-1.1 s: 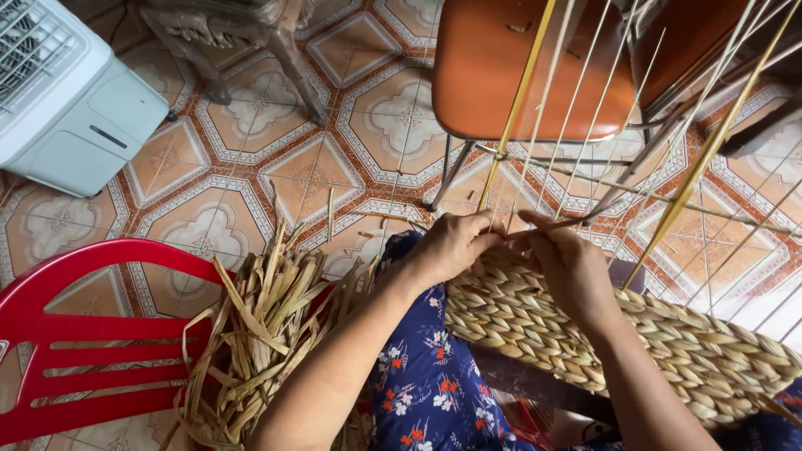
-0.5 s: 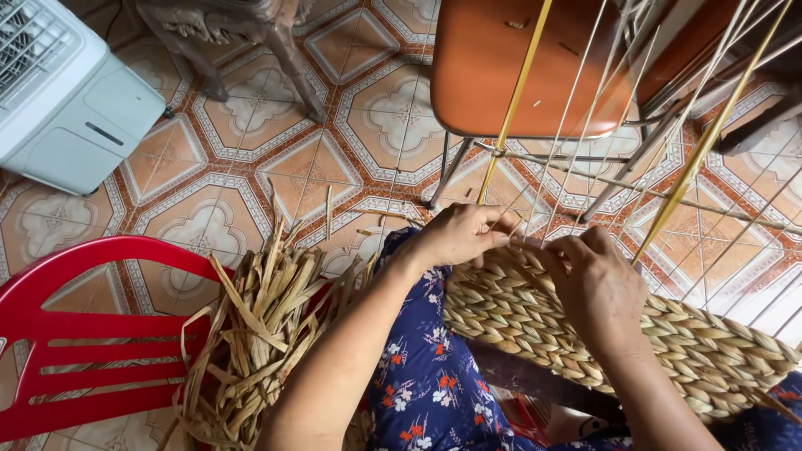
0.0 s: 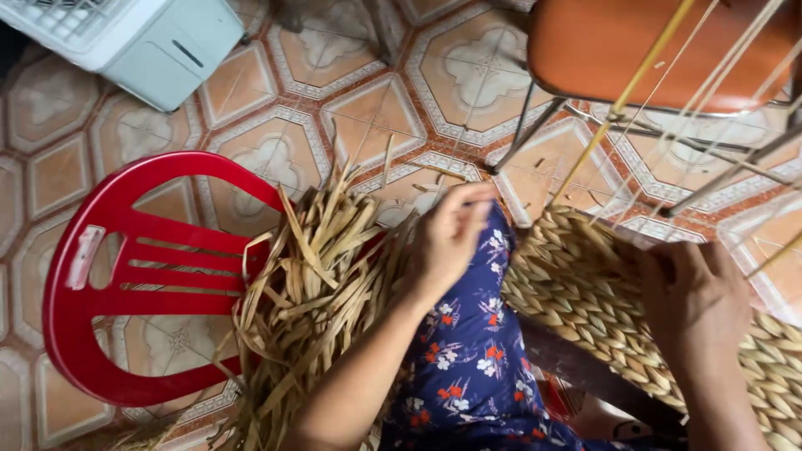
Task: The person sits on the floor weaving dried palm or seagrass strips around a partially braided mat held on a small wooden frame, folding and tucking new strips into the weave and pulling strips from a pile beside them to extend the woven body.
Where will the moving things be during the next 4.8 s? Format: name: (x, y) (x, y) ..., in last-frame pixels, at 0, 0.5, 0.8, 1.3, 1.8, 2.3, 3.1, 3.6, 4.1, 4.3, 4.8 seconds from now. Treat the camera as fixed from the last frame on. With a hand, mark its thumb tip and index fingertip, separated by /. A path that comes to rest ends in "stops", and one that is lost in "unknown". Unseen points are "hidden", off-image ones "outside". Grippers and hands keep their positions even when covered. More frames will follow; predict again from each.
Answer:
long pale dried seagrass strip: hidden (298, 226) (175, 157) (617, 278) (601, 226) (606, 223) (633, 258) (714, 356) (646, 336) (650, 333) (795, 372)
short darker dried seagrass strip: (608, 246) (601, 247) (603, 251) hidden hidden hidden hidden (713, 212) outside (800, 275) outside
braided seagrass mat with upright rods: (652, 319) (650, 321) (654, 327) (705, 347) (724, 346) (728, 347) (718, 347) (723, 357) (711, 347) (706, 343) (715, 350)
left hand: (482, 205)/(485, 190) (304, 226)/(298, 228) (180, 151)/(190, 133) (613, 286)/(604, 294) (596, 229)/(592, 216) (587, 221)/(585, 211) (601, 218)/(601, 210) (601, 217)/(607, 209) (617, 233)/(627, 231) (609, 211)/(611, 208) (634, 251)/(636, 247)
right hand: (640, 256)/(657, 263) (640, 261)/(657, 267) (643, 263)/(657, 267) (695, 293)/(702, 256) outside (624, 244)/(633, 231) (619, 280)/(630, 269) (638, 229)/(641, 211) (680, 266)/(697, 262) (671, 278)/(688, 275) (673, 268)/(673, 252)

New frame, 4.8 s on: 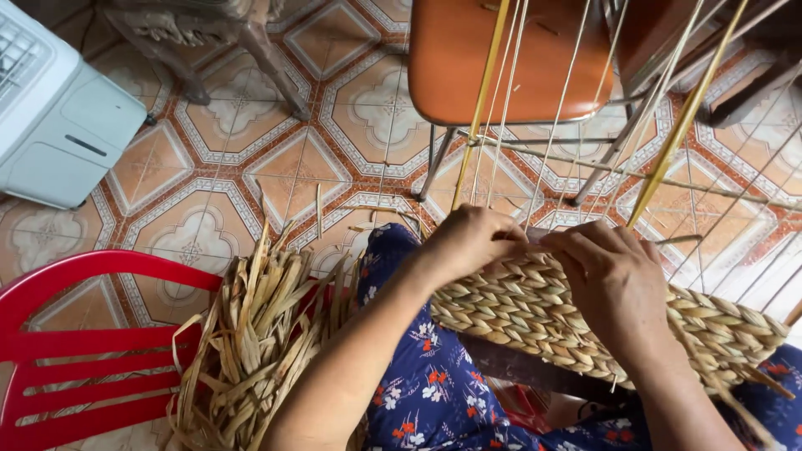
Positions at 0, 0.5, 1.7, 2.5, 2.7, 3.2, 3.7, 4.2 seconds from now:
long pale dried seagrass strip: (664, 321) (617, 284) (669, 315) (559, 297) (567, 301) (568, 299) (718, 314) (683, 220)
left hand: (524, 248)/(526, 244) (511, 240)/(511, 229) (516, 228)/(517, 212) (534, 230)/(537, 231) (537, 238)/(535, 240) (522, 229)/(523, 221) (552, 254)/(551, 254) (553, 243)/(560, 235)
right hand: (550, 257)/(548, 243) (543, 235)/(546, 212) (558, 287)/(572, 272) (562, 243)/(562, 238) (585, 255)/(593, 224) (590, 284)/(608, 268) (592, 260)/(597, 245) (640, 237)/(626, 234)

